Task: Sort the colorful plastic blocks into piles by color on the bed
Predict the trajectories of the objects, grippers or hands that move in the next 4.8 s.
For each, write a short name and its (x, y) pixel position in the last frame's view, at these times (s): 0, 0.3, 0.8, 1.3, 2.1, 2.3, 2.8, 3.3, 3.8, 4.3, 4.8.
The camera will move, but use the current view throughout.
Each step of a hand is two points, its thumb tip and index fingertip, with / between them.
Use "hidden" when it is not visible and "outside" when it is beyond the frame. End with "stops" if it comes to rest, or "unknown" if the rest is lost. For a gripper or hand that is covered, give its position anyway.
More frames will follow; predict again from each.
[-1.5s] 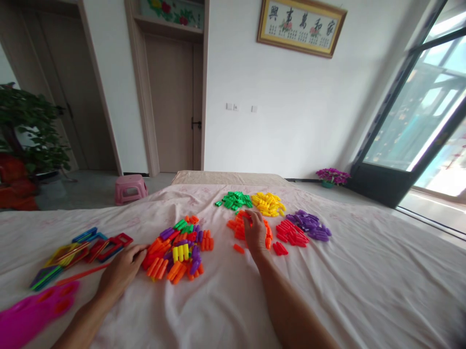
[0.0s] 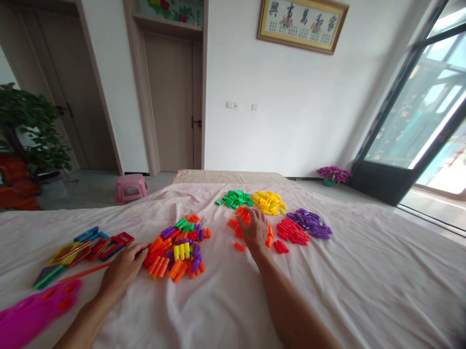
small orange plastic block: (207, 234) (207, 234) (206, 233) (219, 222) hidden hidden hidden hidden hidden hidden hidden
purple plastic block: (201, 235) (201, 235) (201, 235) (201, 235) (201, 235) (201, 235) (220, 217) (298, 214) hidden hidden hidden
purple plastic block: (196, 264) (196, 264) (196, 264) (196, 264) (196, 264) (196, 264) (196, 264) (196, 264) (196, 264) (196, 264) (203, 255)
right hand: (240, 216)/(243, 209) (250, 214)/(252, 209) (207, 242)/(203, 226) (219, 228)/(219, 216) (213, 233)/(211, 221) (199, 241)/(198, 225) (222, 225)/(221, 212) (293, 216)/(300, 209) (276, 245)/(272, 229) (250, 239)/(245, 235) (196, 259)/(198, 257)

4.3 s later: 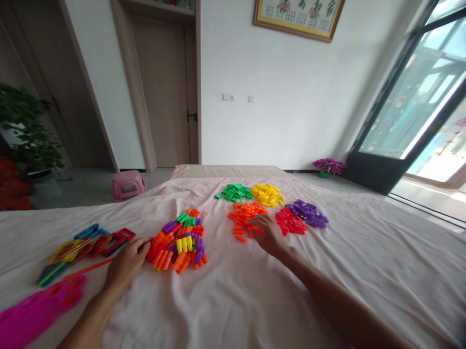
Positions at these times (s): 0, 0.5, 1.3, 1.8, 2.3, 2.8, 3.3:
purple plastic block: (199, 255) (206, 247) hidden hidden hidden hidden hidden
orange plastic block: hidden hidden (200, 257) (202, 237) (204, 235) (229, 209) (243, 206)
yellow ribbed plastic block: (184, 244) (184, 244) (184, 244) (193, 227) stops
bunch of mixed-color plastic blocks: (178, 241) (178, 241) (185, 239) (189, 226) (181, 227) stops
left hand: (149, 242)/(153, 241) (149, 241)/(153, 239) (190, 262)/(180, 229) (194, 241)/(186, 219) (154, 233)/(153, 227) (155, 235)/(157, 229) (154, 236)/(157, 229)
right hand: (252, 230)/(246, 227) (200, 251)/(202, 249) (259, 218)/(259, 206) (197, 248)/(197, 226) (205, 242)/(202, 231) (227, 213)/(226, 205) (240, 203)/(238, 201)

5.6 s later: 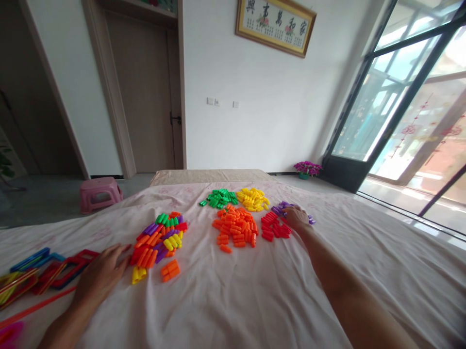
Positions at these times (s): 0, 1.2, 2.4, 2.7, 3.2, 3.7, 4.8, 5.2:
yellow ribbed plastic block: (173, 242) (175, 240) (248, 198) hidden hidden hidden hidden hidden
small green plastic block: hidden hidden (175, 244) (175, 244) (177, 243) (196, 219) hidden hidden
purple plastic block: hidden hidden (170, 235) (170, 235) (170, 235) (170, 235) (178, 234) (248, 204)
right hand: (285, 216)/(281, 210) (176, 244)/(181, 239) (240, 201)/(236, 197) (196, 230)/(193, 228) (179, 246)/(175, 241) (199, 222)/(197, 221) (178, 233)/(176, 233) (249, 205)/(248, 202)

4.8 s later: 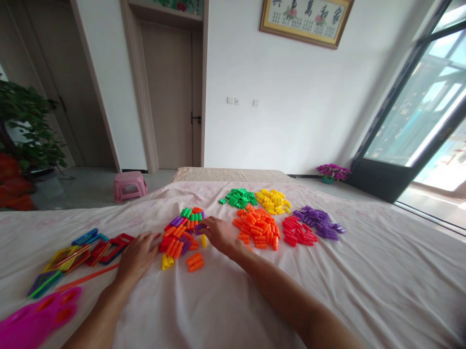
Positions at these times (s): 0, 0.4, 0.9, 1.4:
purple plastic block: (201, 229) (270, 205) hidden hidden
right hand: (201, 228)/(198, 227) (271, 206)/(269, 203) (297, 208)/(293, 203) (205, 242)/(204, 233)

